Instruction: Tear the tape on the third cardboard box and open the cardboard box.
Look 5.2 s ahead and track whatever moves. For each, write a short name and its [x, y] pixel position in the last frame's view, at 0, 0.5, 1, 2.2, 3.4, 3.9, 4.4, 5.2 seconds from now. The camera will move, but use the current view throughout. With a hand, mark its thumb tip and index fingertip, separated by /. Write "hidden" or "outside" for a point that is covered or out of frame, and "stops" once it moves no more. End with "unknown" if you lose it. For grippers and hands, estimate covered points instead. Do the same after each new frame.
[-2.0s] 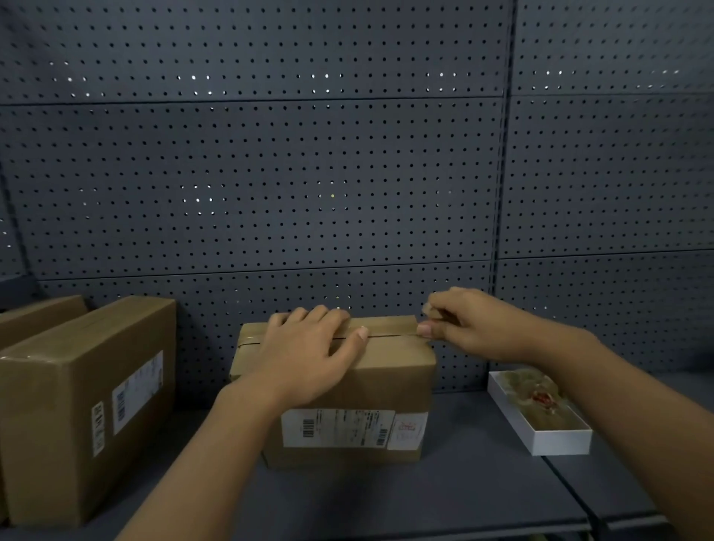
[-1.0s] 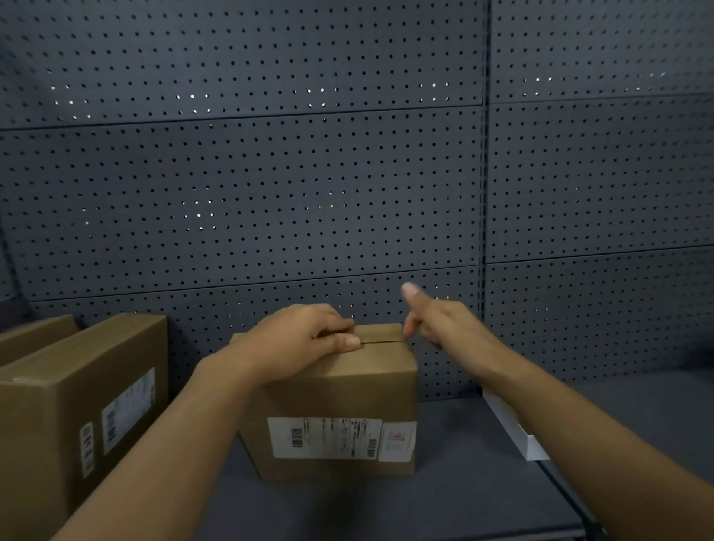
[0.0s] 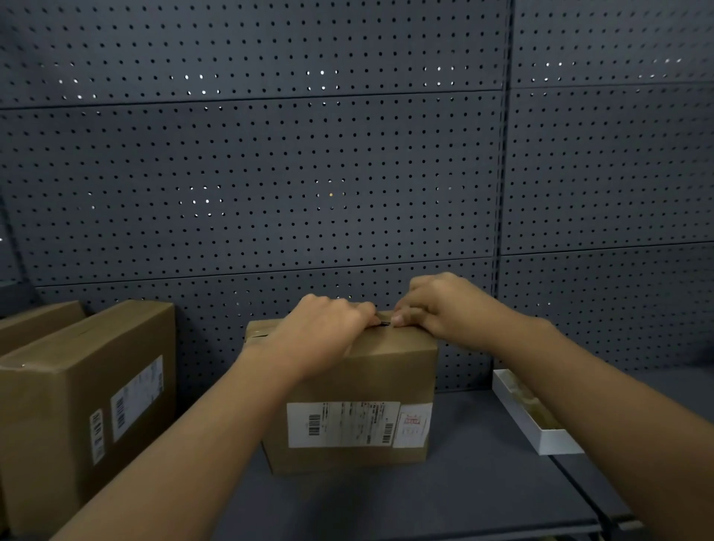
left hand: [369, 315]/[365, 316] [368, 320]/[373, 313] [366, 324]/[367, 312] [356, 324]/[368, 308] [365, 318]/[379, 313] [374, 308]/[372, 315] [374, 315]/[383, 301] [394, 318]/[384, 301]
right hand: [392, 317]/[394, 319] [376, 326]/[399, 321] [379, 329]/[378, 311] [402, 338]/[404, 330] [415, 324]/[422, 325] [400, 325]/[417, 328] [398, 323]/[418, 329] [413, 330]/[429, 333]

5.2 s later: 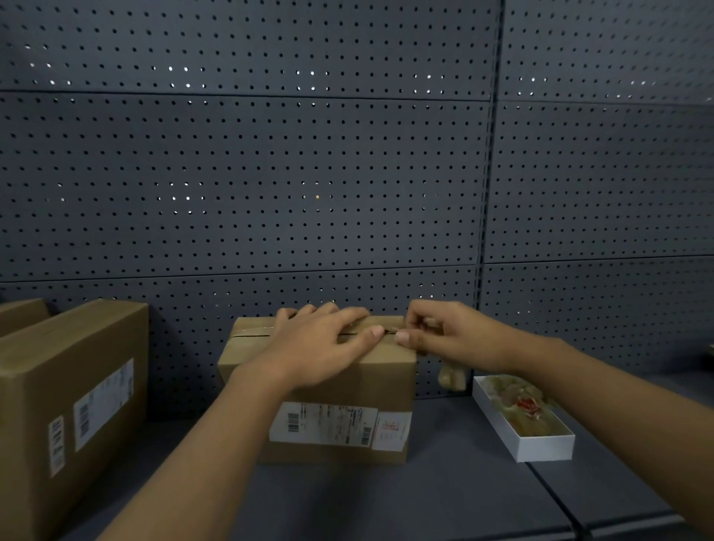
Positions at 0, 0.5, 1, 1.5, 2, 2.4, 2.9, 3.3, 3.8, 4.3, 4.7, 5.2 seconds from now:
strip of brown packing tape: [451, 374] [450, 381] [450, 388] [455, 399] [439, 402] [441, 400] [440, 398] [428, 383] [401, 351] [378, 322] stops
left hand: [378, 325]/[368, 306] [396, 328]/[405, 312] [405, 320]/[404, 316] [394, 316]/[391, 321] [387, 322]/[394, 317] [387, 319]/[393, 314] [387, 321]/[395, 313] [401, 332]/[388, 329] [385, 313]/[386, 318] [366, 299]/[360, 307] [370, 301]/[364, 309] [373, 303]/[373, 305]
right hand: [397, 338]/[412, 341] [406, 336]/[419, 338] [414, 335]/[420, 348] [415, 342]/[415, 349] [408, 348]/[411, 353] [404, 357]/[408, 352] [407, 342]/[413, 346] [404, 321]/[409, 321] [389, 324]/[381, 308] [377, 331]/[378, 314] [383, 331]/[377, 305] [383, 318]/[381, 327]

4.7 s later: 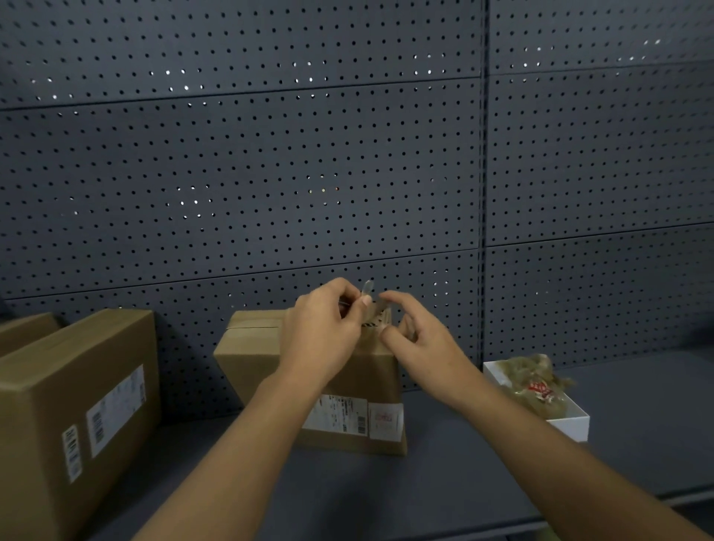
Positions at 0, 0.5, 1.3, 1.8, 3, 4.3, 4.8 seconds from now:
strip of brown packing tape: [377, 312] [374, 311] [367, 306] [362, 307] [414, 362] [395, 294] [381, 306]
left hand: [366, 294]/[361, 302] [369, 295]/[370, 297] [362, 291]/[363, 316] [352, 290]/[357, 295] [360, 304]/[366, 304] [387, 294]/[393, 300] [387, 301]/[370, 304]
right hand: [381, 323]/[374, 297] [380, 310]/[379, 319] [377, 311]/[378, 320] [373, 305]/[387, 321] [399, 313]/[402, 331] [409, 296]/[408, 289] [390, 307]/[384, 301]

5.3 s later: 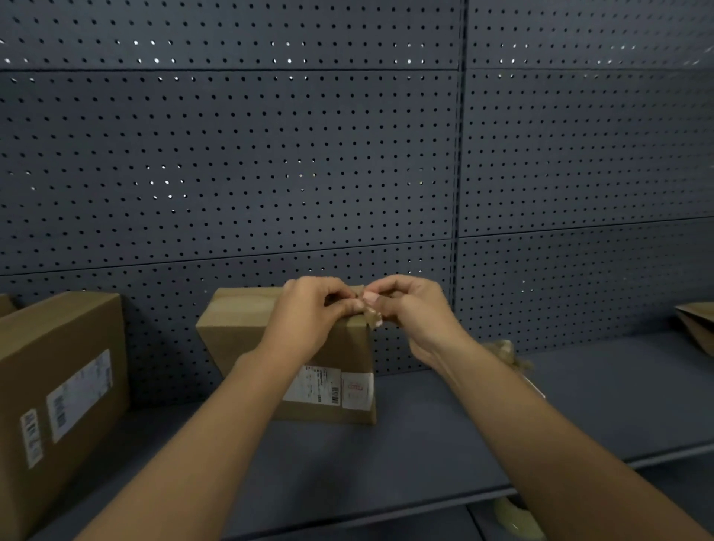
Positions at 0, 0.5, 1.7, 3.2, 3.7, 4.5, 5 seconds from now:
small brown cardboard box with white labels: [296, 352] [300, 351] [294, 350] [297, 363] [311, 370] [315, 370] [345, 360]
strip of brown packing tape: [371, 312] [484, 359] [491, 360] stops
left hand: [358, 304]/[356, 301] [366, 301]/[363, 290] [351, 322]/[356, 283] [277, 385]/[276, 362] [274, 397]/[292, 374] [316, 393]/[312, 381] [271, 354]/[258, 317]
right hand: [367, 298]/[367, 294] [496, 337]/[485, 328] [383, 303]/[373, 294] [359, 371]/[360, 362] [323, 366]/[321, 325] [349, 345]/[341, 333] [371, 331]/[346, 316]

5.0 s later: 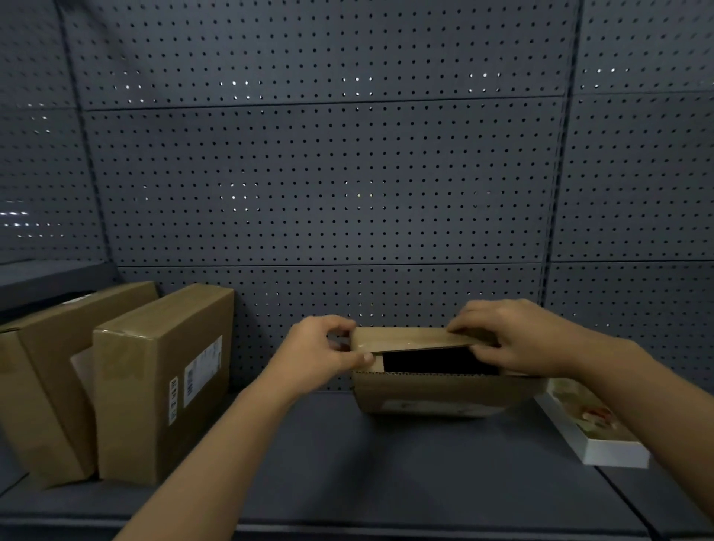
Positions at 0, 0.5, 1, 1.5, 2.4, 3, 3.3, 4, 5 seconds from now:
small brown cardboard box with white labels: [441, 371] [451, 373] [451, 373] [449, 378] [450, 373] [380, 362] [406, 374] stops
left hand: [374, 356]/[359, 321] [385, 362]/[381, 346] [380, 346]/[375, 326] [360, 359]/[369, 343] [397, 371]/[387, 330] [430, 367]/[419, 304] [436, 416]/[421, 321] [431, 407]/[432, 319] [428, 396]/[433, 314]
right hand: [468, 346]/[442, 330] [439, 362]/[423, 323] [391, 347]/[385, 337] [394, 353]/[393, 350] [423, 350]/[396, 335] [462, 347]/[447, 309] [491, 360]/[475, 323] [486, 363]/[475, 350] [493, 348]/[493, 360]

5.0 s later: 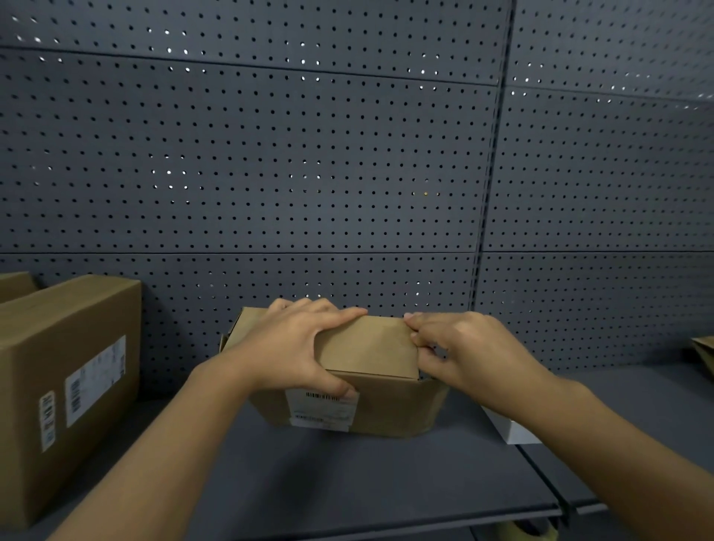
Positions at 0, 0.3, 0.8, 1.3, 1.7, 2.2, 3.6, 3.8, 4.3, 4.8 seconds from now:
right hand: [424, 341]/[425, 352] [417, 343]/[413, 340] [414, 341]/[419, 338] [412, 338]/[415, 338] [415, 334]/[419, 339] [422, 353]/[421, 343] [415, 347]/[410, 342] [414, 344]/[409, 343] [417, 339]/[415, 346] [413, 343]/[405, 337]

